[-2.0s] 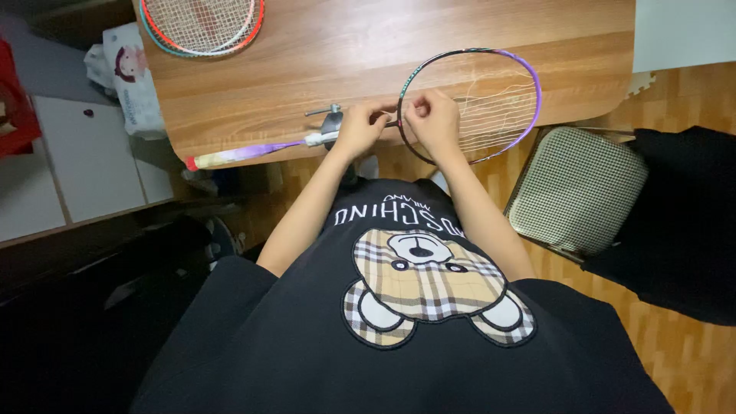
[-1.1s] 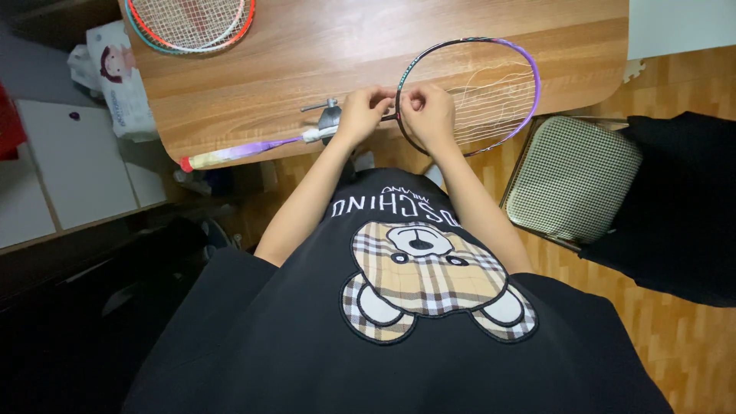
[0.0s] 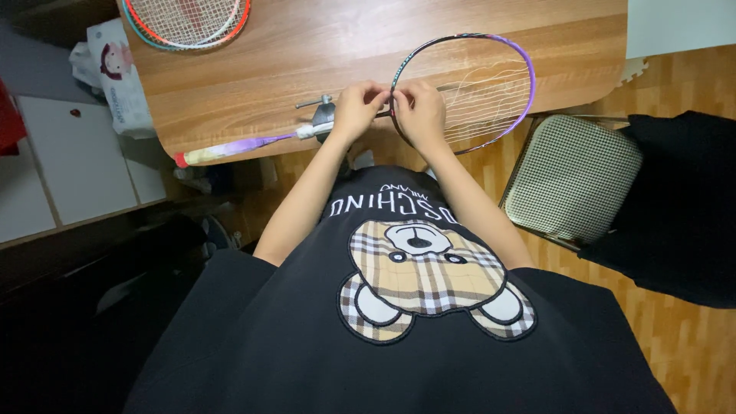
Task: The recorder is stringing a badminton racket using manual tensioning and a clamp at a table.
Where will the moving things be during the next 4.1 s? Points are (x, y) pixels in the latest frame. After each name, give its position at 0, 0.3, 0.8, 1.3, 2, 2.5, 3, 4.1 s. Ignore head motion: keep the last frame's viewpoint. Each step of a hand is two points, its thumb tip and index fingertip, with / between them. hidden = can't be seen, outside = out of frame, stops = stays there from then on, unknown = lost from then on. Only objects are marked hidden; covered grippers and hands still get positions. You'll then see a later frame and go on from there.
thin white racket string: (392, 93) (382, 88) (304, 112) (349, 123) (357, 124) (354, 120) (356, 119) (426, 93)
left hand: (386, 94)/(386, 94) (352, 72)/(351, 81) (226, 112)/(222, 113) (333, 124)/(341, 128) (357, 119)/(351, 120) (354, 108)/(366, 112) (354, 104)/(365, 112) (350, 102)/(355, 98)
right hand: (396, 92)/(398, 93) (405, 90)/(404, 83) (376, 94)/(367, 94) (355, 122)/(353, 132) (349, 127)/(334, 124) (349, 129)/(346, 136) (351, 128)/(351, 133) (496, 79)/(498, 77)

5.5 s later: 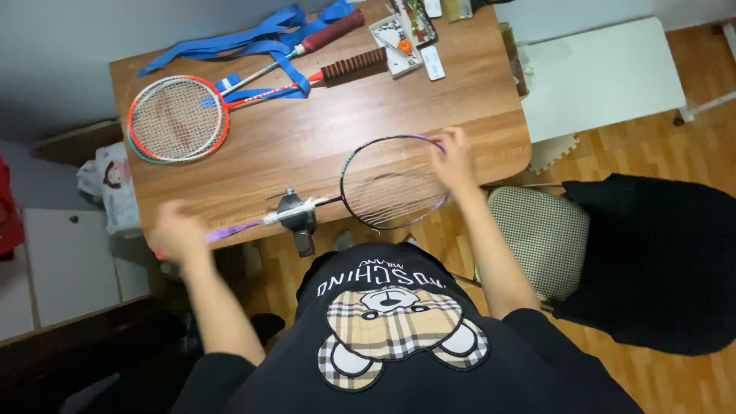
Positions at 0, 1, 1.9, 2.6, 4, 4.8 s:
thin white racket string: (333, 182) (301, 256) (292, 245) (309, 233) (244, 252) (316, 255)
left hand: (185, 217)/(183, 206) (266, 278)/(294, 287) (227, 282)/(228, 290) (308, 213)/(303, 223) (146, 293)/(164, 298) (321, 242)/(328, 242)
right hand: (432, 147)/(434, 140) (261, 365)/(275, 365) (291, 259)/(298, 266) (302, 271)/(308, 277) (306, 195)/(296, 198) (301, 328)/(304, 331)

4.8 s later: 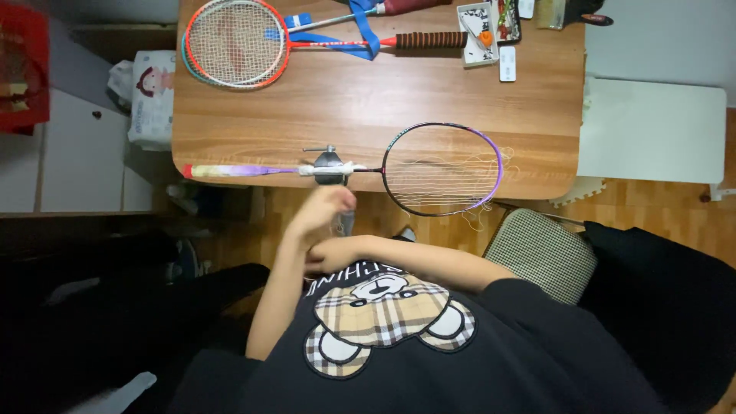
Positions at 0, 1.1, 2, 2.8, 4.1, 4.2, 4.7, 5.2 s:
thin white racket string: (339, 216) (331, 206) (327, 210) (314, 202) (333, 197) (330, 204) (340, 197) (332, 173)
left hand: (347, 205)/(354, 208) (324, 187)/(332, 185) (317, 196)/(327, 193) (259, 176)/(265, 169) (319, 166)/(319, 174) (315, 162)/(311, 167) (300, 160)/(299, 166) (304, 155)/(307, 162)
right hand: (305, 281)/(305, 284) (313, 243)/(305, 235) (302, 252)/(297, 252) (312, 227)/(303, 231) (320, 247)/(312, 235) (326, 265)/(320, 267) (370, 224)/(353, 203) (325, 179)/(334, 171)

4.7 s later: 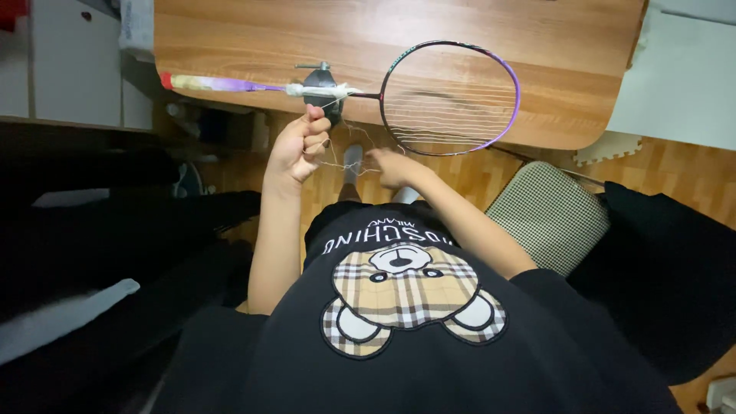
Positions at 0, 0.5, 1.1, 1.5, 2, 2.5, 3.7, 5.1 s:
thin white racket string: (354, 149) (347, 121) (355, 147) (374, 130) (398, 129) (420, 113) (424, 111) (492, 112)
left hand: (310, 107)/(309, 115) (315, 101)/(318, 110) (324, 97)/(327, 106) (364, 134)/(368, 150) (364, 137)/(378, 129) (408, 68)/(409, 70) (413, 76)/(413, 77) (542, 82)/(540, 80)
right hand: (386, 179)/(368, 154) (339, 127)/(350, 117) (371, 112)/(367, 117) (385, 166)/(384, 160) (425, 124)/(416, 135) (429, 143)/(424, 158) (424, 144)/(421, 159) (421, 148)/(418, 150)

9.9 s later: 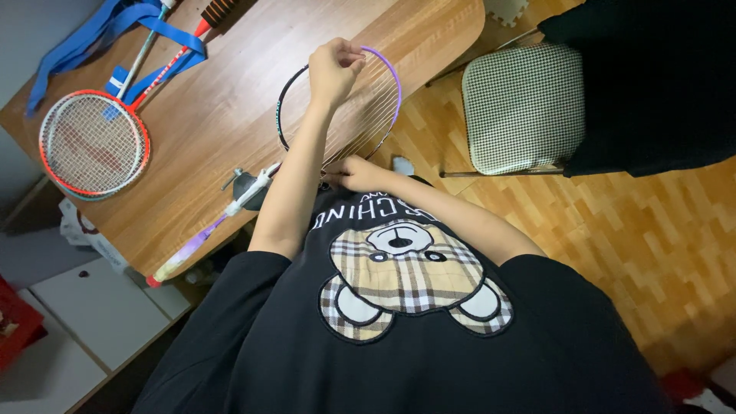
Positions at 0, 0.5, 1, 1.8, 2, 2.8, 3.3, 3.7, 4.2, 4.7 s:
thin white racket string: (351, 106) (353, 105) (355, 106) (352, 83) (347, 69) (326, 55) (408, 82) (437, 103) (449, 78) (463, 87)
left hand: (360, 61)/(358, 53) (364, 55)/(361, 46) (371, 60)/(368, 45) (357, 61)/(359, 57) (353, 60)/(355, 57) (327, 58)/(317, 46) (381, 97)/(388, 94) (370, 76)/(383, 76) (474, 170)/(486, 176) (414, 93)/(440, 79)
right hand: (325, 179)/(331, 186) (326, 180)/(332, 186) (327, 186)/(331, 191) (377, 76)/(376, 68) (351, 65)/(356, 63) (323, 49)/(325, 51) (449, 47)/(453, 53) (543, 126)/(548, 122) (541, 38)/(551, 54) (541, 110)/(541, 110)

